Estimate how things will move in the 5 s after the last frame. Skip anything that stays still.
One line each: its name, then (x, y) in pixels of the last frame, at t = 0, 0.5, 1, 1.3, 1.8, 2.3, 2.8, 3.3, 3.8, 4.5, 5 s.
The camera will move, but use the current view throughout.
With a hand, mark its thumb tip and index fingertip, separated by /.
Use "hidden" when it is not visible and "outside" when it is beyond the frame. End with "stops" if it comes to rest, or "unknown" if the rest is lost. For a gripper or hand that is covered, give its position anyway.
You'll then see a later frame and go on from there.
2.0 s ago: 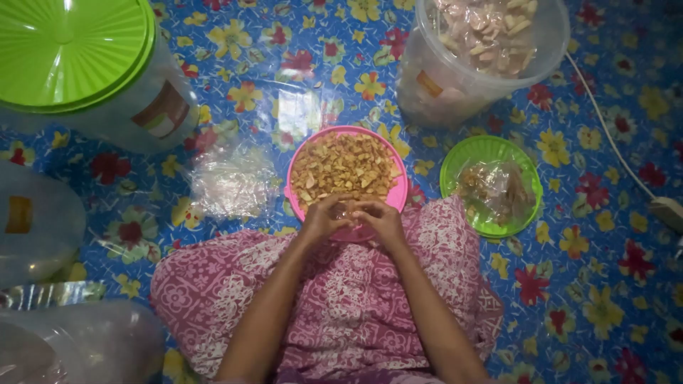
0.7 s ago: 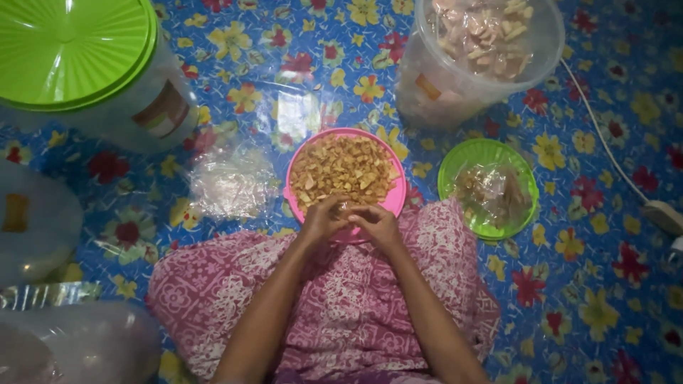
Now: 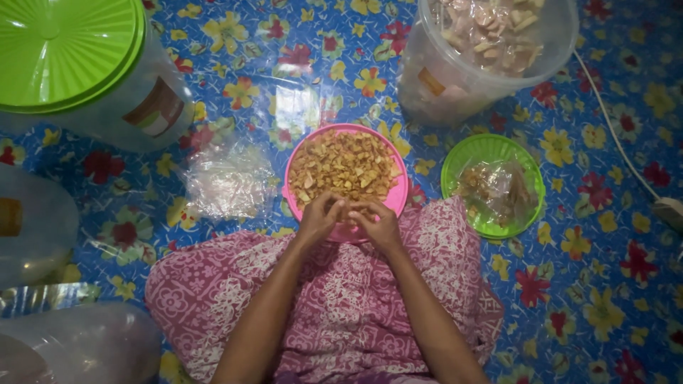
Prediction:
left hand: (343, 204)/(344, 202) (346, 209)/(347, 203) (350, 224)/(349, 202) (351, 231)/(350, 207) (354, 228)/(351, 203) (349, 225)/(347, 195) (349, 225)/(345, 200) (343, 206)/(343, 201) (350, 218)/(348, 207) (343, 213)/(341, 213) (340, 205)/(340, 211)
right hand: (348, 215)/(351, 206) (349, 213)/(352, 211) (357, 214)/(359, 209) (353, 218)/(358, 209) (357, 216)/(364, 205) (365, 208)/(371, 193) (359, 211)/(365, 192) (352, 218)/(360, 197) (355, 217)/(356, 214) (357, 216)/(357, 220) (361, 210)/(361, 217)

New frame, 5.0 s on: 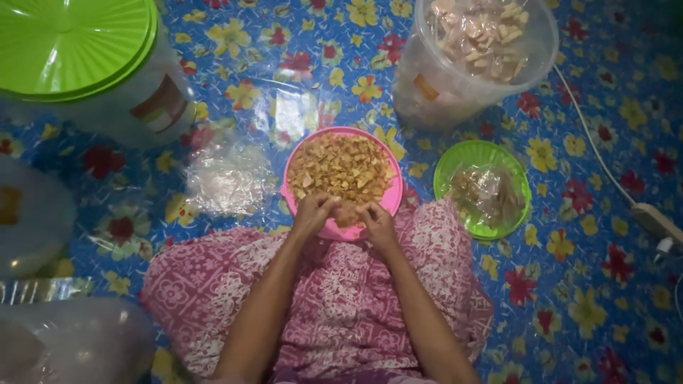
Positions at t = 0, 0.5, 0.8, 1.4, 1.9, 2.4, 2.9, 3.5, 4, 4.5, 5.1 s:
small clear plastic bag: (345, 213) (347, 208) (347, 208) (363, 208) (514, 192) (528, 183) (516, 188) hidden hidden hidden hidden
left hand: (339, 200)/(339, 206) (336, 192)/(340, 197) (332, 188)/(330, 193) (325, 188)/(324, 175) (337, 204)/(339, 196) (340, 204)/(343, 198) (345, 201)/(345, 195) (283, 185)/(286, 178) (241, 199)/(230, 188) (241, 191)/(239, 189) (217, 175)/(221, 182)
right hand: (358, 207)/(359, 213) (358, 203)/(357, 206) (361, 203)/(360, 204) (377, 206)/(375, 205) (528, 193)/(529, 193) (548, 184)/(554, 176) (488, 190)/(490, 185) (371, 209)/(374, 200) stops

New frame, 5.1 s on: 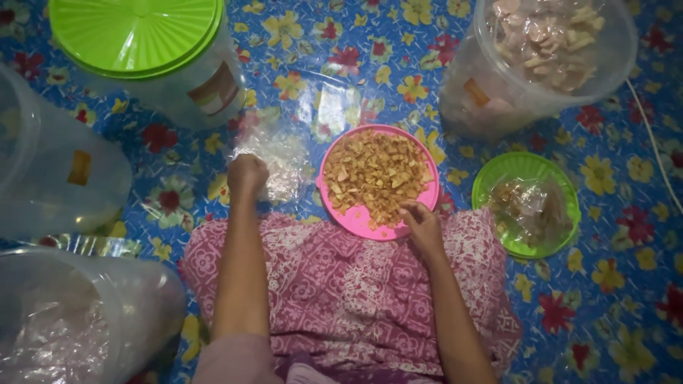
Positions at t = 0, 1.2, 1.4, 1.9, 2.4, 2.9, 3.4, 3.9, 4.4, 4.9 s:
small clear plastic bag: (267, 162) (305, 156) (298, 157) (333, 161) (361, 194) (370, 198) (371, 198) (368, 198) (365, 200) (376, 218)
left hand: (256, 161)/(259, 169) (276, 153)/(275, 150) (278, 157)/(277, 153) (279, 157)/(267, 150) (357, 194)/(352, 176) (346, 194)/(343, 174) (358, 192)/(346, 173) (345, 187)/(344, 169) (337, 193)/(339, 173) (378, 221)/(375, 215)
right hand: (401, 210)/(402, 202) (337, 166)/(335, 156) (317, 166)/(320, 154) (335, 162)/(335, 160) (370, 202)/(369, 201) (392, 212)/(397, 203) (392, 209)/(393, 204) (392, 206)/(391, 202) (383, 213)/(384, 209) (378, 215)/(379, 215)

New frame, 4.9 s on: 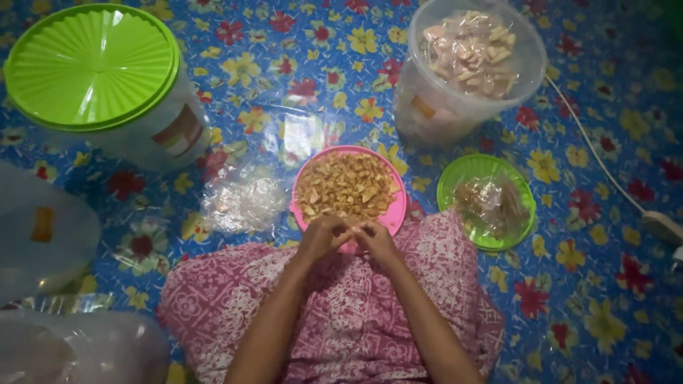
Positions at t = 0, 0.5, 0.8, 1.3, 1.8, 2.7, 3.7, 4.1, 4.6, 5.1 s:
small clear plastic bag: (350, 233) (350, 232) (346, 229) (353, 224) (350, 227) (346, 226) (338, 212) (338, 214) (342, 217) (349, 221)
left hand: (351, 234)/(348, 229) (346, 233)/(340, 234) (348, 229)/(338, 229) (339, 228)/(341, 219) (349, 234)/(353, 221) (343, 229)/(342, 217) (335, 211)/(332, 197) (336, 212)/(333, 199) (336, 215)/(336, 204) (345, 218)/(344, 205)
right hand: (352, 229)/(353, 229) (353, 229)/(359, 222) (357, 229)/(351, 229) (364, 238)/(350, 231) (361, 237)/(356, 235) (353, 237)/(345, 222) (351, 217)/(347, 196) (352, 216)/(349, 203) (361, 211)/(363, 203) (359, 218)/(358, 215)

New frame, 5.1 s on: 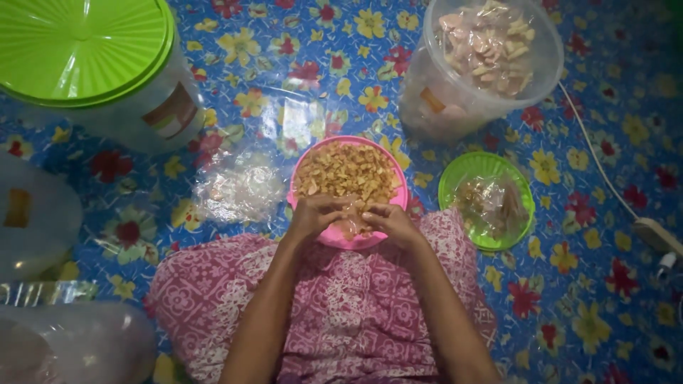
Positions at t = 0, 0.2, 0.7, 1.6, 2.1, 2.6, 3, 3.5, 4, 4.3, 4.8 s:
left hand: (347, 217)/(347, 203) (353, 223)/(353, 206) (354, 226)/(353, 191) (352, 218)/(340, 179) (348, 215)/(332, 174) (347, 208)/(332, 179) (347, 206)/(344, 203) (350, 206)/(350, 204) (347, 205)/(347, 204) stops
right hand: (361, 216)/(360, 213) (363, 216)/(360, 209) (358, 210)/(356, 200) (353, 203)/(354, 193) (369, 207)/(370, 197) (362, 208)/(363, 204) (373, 211)/(374, 208) (376, 210)/(377, 209) (376, 211)/(376, 209) (364, 219)/(369, 207) (358, 229)/(362, 208)

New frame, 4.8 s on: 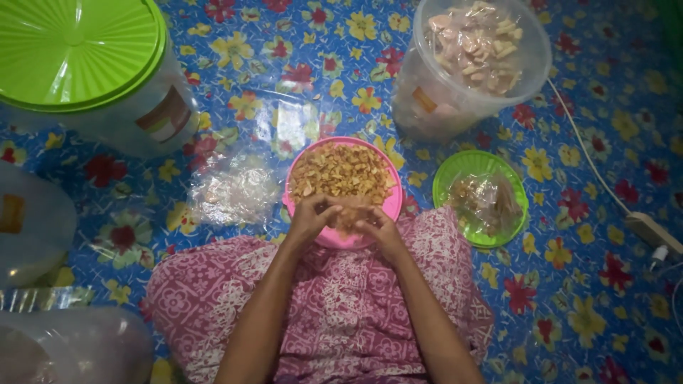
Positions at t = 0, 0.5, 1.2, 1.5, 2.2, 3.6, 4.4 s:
small clear plastic bag: (349, 214) (341, 205) (349, 223) (351, 223) (443, 220) (495, 202) hidden
left hand: (341, 209)/(338, 202) (323, 191)/(324, 194) (344, 214)/(343, 215) (345, 214)/(342, 218) (340, 207)/(343, 199) (249, 183)/(250, 175) (271, 200)/(256, 188)
right hand: (353, 226)/(356, 206) (355, 223)/(355, 219) (355, 221)/(357, 217) (357, 222)/(358, 221) (444, 231)/(438, 223) (384, 218)/(380, 210) (374, 217)/(373, 208)

